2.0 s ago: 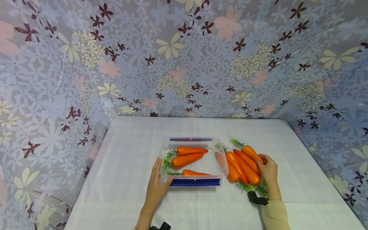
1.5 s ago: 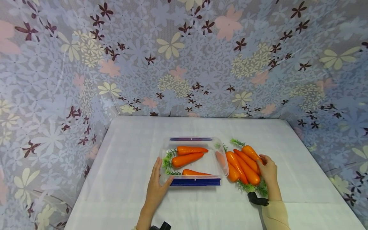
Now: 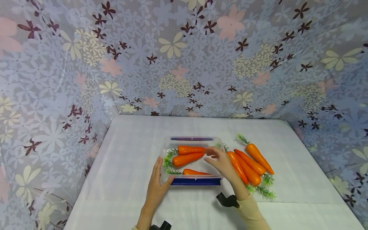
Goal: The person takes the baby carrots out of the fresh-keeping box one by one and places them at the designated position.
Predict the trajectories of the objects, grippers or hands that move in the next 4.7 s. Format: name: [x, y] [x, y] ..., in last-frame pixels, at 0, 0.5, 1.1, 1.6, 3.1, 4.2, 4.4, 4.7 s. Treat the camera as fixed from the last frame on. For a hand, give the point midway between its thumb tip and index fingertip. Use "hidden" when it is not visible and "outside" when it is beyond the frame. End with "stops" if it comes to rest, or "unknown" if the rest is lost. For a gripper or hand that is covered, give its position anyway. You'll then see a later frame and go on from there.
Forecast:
orange carrot with green leaves: [196, 173] [196, 173] [196, 173] [194, 173] [195, 164] [229, 146] [237, 145] [244, 147]
right hand: [208, 153] [199, 162] [199, 168] [198, 170] [199, 161] [233, 144] [241, 144] [250, 147]

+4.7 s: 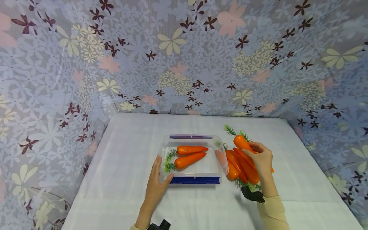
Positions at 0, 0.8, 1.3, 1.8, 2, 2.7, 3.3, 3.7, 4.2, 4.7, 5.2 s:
orange carrot with green leaves: [244, 146] [254, 151] [254, 156] [254, 156] [258, 159] stops
right hand: [249, 145] [258, 152] [261, 155] [261, 151] [258, 149] [227, 143] [205, 145] [198, 147] [198, 152] [198, 155] [200, 162]

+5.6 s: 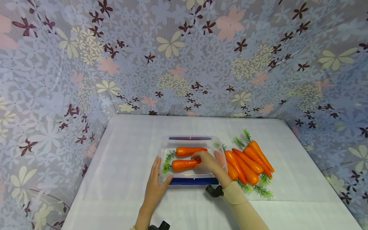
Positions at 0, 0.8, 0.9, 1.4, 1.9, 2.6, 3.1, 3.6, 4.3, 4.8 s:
orange carrot with green leaves: [187, 164] [186, 158] [185, 157] [191, 151] [212, 141] [256, 141] [268, 146] [269, 152] [269, 156] [271, 157]
right hand: [197, 163] [196, 156] [196, 155] [202, 150] [223, 143] [264, 144] [276, 151] [276, 157] [276, 162] [278, 161]

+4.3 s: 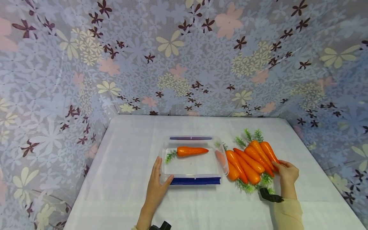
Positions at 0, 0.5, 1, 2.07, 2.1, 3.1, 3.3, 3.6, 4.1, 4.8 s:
right hand: [278, 161] [280, 160] [270, 150] [211, 139] [210, 139] [201, 148] [201, 149] [201, 153] [203, 156] [201, 152]

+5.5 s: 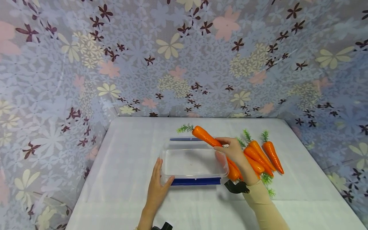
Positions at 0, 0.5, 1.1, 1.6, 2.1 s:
orange carrot with green leaves: [207, 137] [230, 133] [256, 136] [268, 142] [267, 149]
right hand: [219, 142] [241, 139] [264, 143] [275, 150] [277, 157]

